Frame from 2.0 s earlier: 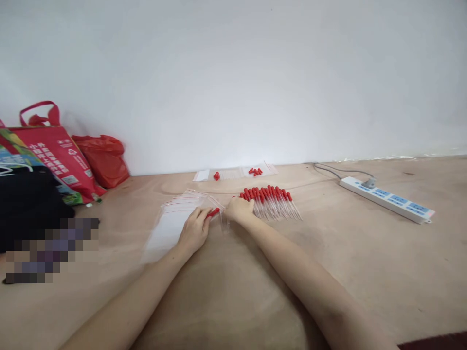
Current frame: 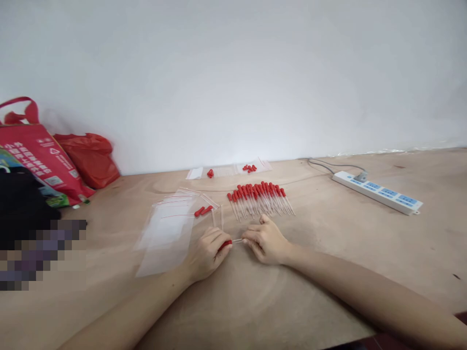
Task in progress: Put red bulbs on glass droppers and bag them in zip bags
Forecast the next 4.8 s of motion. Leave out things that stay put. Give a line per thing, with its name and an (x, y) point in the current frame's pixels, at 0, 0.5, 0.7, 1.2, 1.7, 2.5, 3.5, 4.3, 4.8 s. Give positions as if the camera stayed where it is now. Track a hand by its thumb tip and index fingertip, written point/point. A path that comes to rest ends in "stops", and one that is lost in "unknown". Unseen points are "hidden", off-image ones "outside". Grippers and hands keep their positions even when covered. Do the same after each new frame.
red rubber bulb: (226, 243) (227, 240) (223, 233) (227, 196) stops
red rubber bulb: (207, 209) (207, 209) (207, 209) (207, 209) (206, 217) (211, 219) (223, 234) (223, 231) (228, 198)
clear glass dropper tube: (239, 240) (237, 239) (238, 236) (233, 224) (228, 213) (228, 213) (228, 213) (228, 213) hidden
clear glass dropper tube: (222, 216) (222, 216) (222, 216) (222, 216) (218, 218) (247, 219) (237, 234) (234, 231) (226, 220)
left hand: (230, 244)/(231, 247) (231, 241)/(232, 244) (223, 233)/(224, 226) (203, 218)/(206, 210) (205, 219)/(210, 212) (214, 221)/(215, 217) (226, 233)/(230, 234) (227, 234)/(231, 231) (197, 215)/(200, 212)
right hand: (246, 241)/(247, 246) (241, 241)/(243, 245) (244, 237)/(242, 239) (231, 208)/(230, 203) (221, 212)/(226, 214) (252, 220)/(248, 218) (243, 232)/(239, 235) (238, 235)/(237, 236) (233, 203)/(234, 200)

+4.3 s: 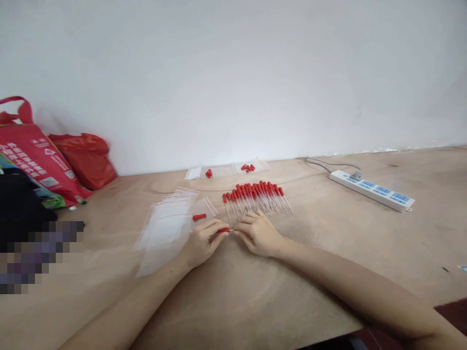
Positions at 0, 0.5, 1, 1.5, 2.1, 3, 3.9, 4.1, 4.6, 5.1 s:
red rubber bulb: (223, 230) (227, 198) (222, 196) (217, 202) stops
red rubber bulb: (199, 217) (199, 217) (199, 217) (193, 213) (222, 232) (222, 236) (224, 238) (225, 240) (225, 235) (226, 201)
clear glass dropper tube: (234, 229) (226, 219) (219, 211) (226, 216) stops
clear glass dropper tube: (212, 219) (212, 219) (212, 219) (196, 239) (245, 224) (235, 234) (237, 236) (237, 237) (235, 234) hidden
left hand: (226, 233)/(230, 230) (196, 215)/(199, 212) (199, 216)/(200, 217) (195, 215)/(195, 213) (225, 232)/(226, 230) (227, 235)/(231, 237) (230, 238)/(230, 241) (231, 240)/(231, 244) (230, 237)/(231, 240) (192, 225)/(188, 225)
right hand: (238, 234)/(236, 235) (232, 203)/(233, 199) (226, 204)/(228, 202) (196, 241)/(204, 235) (250, 222)/(252, 225) (242, 234)/(244, 236) (243, 234)/(245, 239) (242, 235)/(243, 241) (236, 235)/(238, 241) (229, 206)/(234, 214)

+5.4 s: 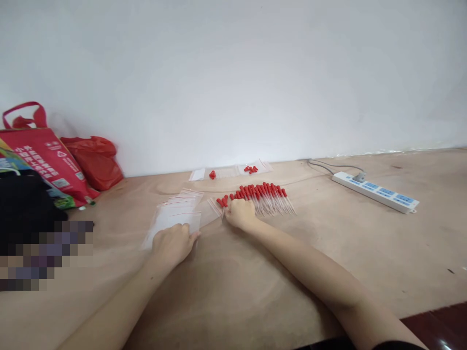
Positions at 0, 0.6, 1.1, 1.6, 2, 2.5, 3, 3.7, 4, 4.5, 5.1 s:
red rubber bulb: (220, 202) (228, 197) stops
clear zip bag: (178, 237) (179, 238) (185, 247) (215, 264) (229, 252) (228, 247) (232, 243) (237, 240) (236, 240) (237, 240) (241, 241)
glass dropper with red bulb: hidden hidden hidden hidden hidden hidden hidden (255, 195) (245, 190) (273, 190) (263, 222)
left hand: (196, 231)/(185, 237) (199, 232)/(193, 233) (208, 247)/(200, 249) (220, 292)/(235, 276) (232, 265)/(248, 256) (232, 263)/(246, 248) (226, 257)/(236, 236) (230, 252)/(236, 234) (229, 253)/(236, 238) (229, 255)/(236, 237) (234, 255)/(238, 232)
right hand: (228, 210)/(232, 212) (231, 202)/(238, 206) (248, 224)/(255, 228) (256, 243)/(252, 240) (258, 244)/(252, 243) (262, 274)/(246, 250) (264, 279)/(243, 251) (252, 193)/(252, 193) (238, 187)/(242, 187) (275, 177)/(276, 182) (270, 212)/(274, 214)

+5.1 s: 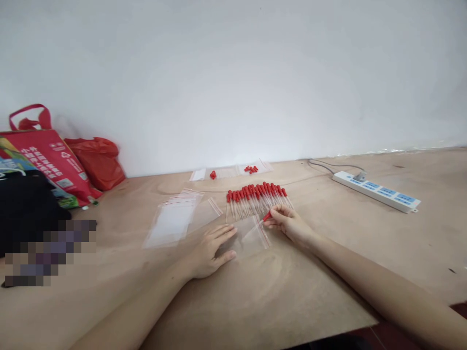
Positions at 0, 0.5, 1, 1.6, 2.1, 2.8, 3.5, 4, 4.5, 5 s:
glass dropper with red bulb: (263, 221) (247, 238) (248, 235) (248, 236) (248, 235) (247, 234) (248, 236) stops
glass dropper with red bulb: hidden hidden hidden (256, 185) (285, 204) (258, 226) (249, 232) stops
glass dropper with red bulb: hidden hidden hidden hidden hidden hidden hidden (259, 191) (261, 188) (284, 204)
right hand: (270, 211)/(273, 213) (256, 239)/(258, 236) (265, 217)/(263, 222) (251, 184)/(252, 186) (290, 190)/(292, 196) (263, 227)/(262, 220) (257, 225)/(262, 232) (257, 191)/(260, 191) (259, 185)/(262, 190) (283, 200)/(287, 198)

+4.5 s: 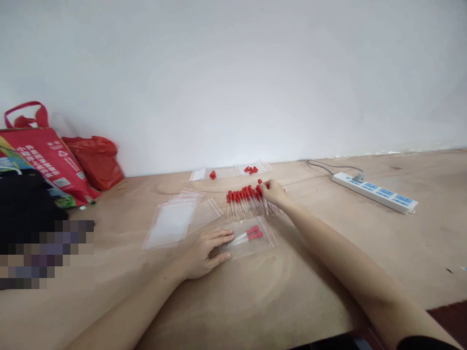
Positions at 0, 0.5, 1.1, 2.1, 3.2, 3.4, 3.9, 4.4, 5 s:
glass dropper with red bulb: (261, 189) (284, 205) (257, 228) (248, 230) stops
glass dropper with red bulb: hidden hidden hidden (267, 194) (277, 207) (272, 211) (253, 224) (247, 228) (247, 227)
right hand: (259, 185)/(262, 190) (283, 201)/(287, 199) (262, 226)/(263, 222) (265, 197)/(268, 197) (271, 208)/(281, 200) (271, 210)/(277, 206) (261, 224)/(265, 220) (262, 226)/(263, 232) (265, 196)/(266, 197)

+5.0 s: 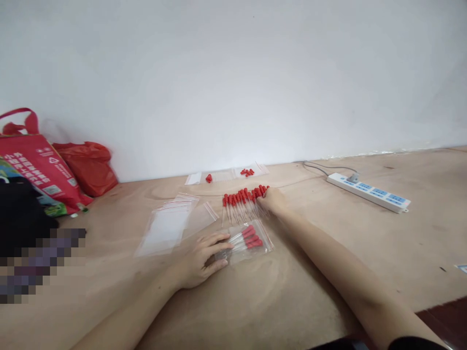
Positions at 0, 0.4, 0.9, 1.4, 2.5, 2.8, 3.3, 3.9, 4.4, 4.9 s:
clear zip bag: (244, 241) (244, 241) (244, 241) (244, 241) (245, 242) (250, 249) (261, 207) (293, 201) stops
glass dropper with red bulb: (247, 246) (247, 244) (248, 246) (248, 249) (248, 249) (253, 257) (265, 215) (293, 202) stops
glass dropper with red bulb: (246, 241) (245, 240) (247, 241) (247, 245) (248, 245) (253, 252) (265, 211) (293, 200) stops
glass dropper with red bulb: (244, 236) (243, 235) (244, 236) (244, 236) (245, 237) (250, 243) (266, 201) (291, 198) stops
glass dropper with red bulb: (243, 231) (242, 231) (243, 232) (242, 231) (243, 232) (249, 238) (266, 196) (290, 196) stops
glass dropper with red bulb: (263, 195) (270, 187) (278, 212) (274, 217) (247, 240) (252, 247) (266, 206) (292, 199) stops
clear zip bag: (163, 231) (163, 231) (163, 231) (163, 231) (163, 231) (163, 231) (163, 231) (169, 231) (230, 246) (232, 243)
left hand: (224, 261)/(235, 248) (224, 261)/(237, 246) (224, 259)/(237, 245) (225, 259)/(237, 245) (225, 261)/(236, 242) (228, 266)/(242, 251) (189, 222)/(183, 214) (174, 221)/(175, 221) (219, 258)/(229, 236) (227, 265)/(234, 244)
right hand: (262, 199)/(263, 200) (267, 192)/(269, 194) (270, 213)/(278, 201) (269, 216)/(275, 209) (260, 223)/(262, 225) (254, 232)/(263, 229) (280, 195)/(283, 201) (303, 194)/(307, 194) (270, 203)/(267, 204) (245, 202)/(248, 200)

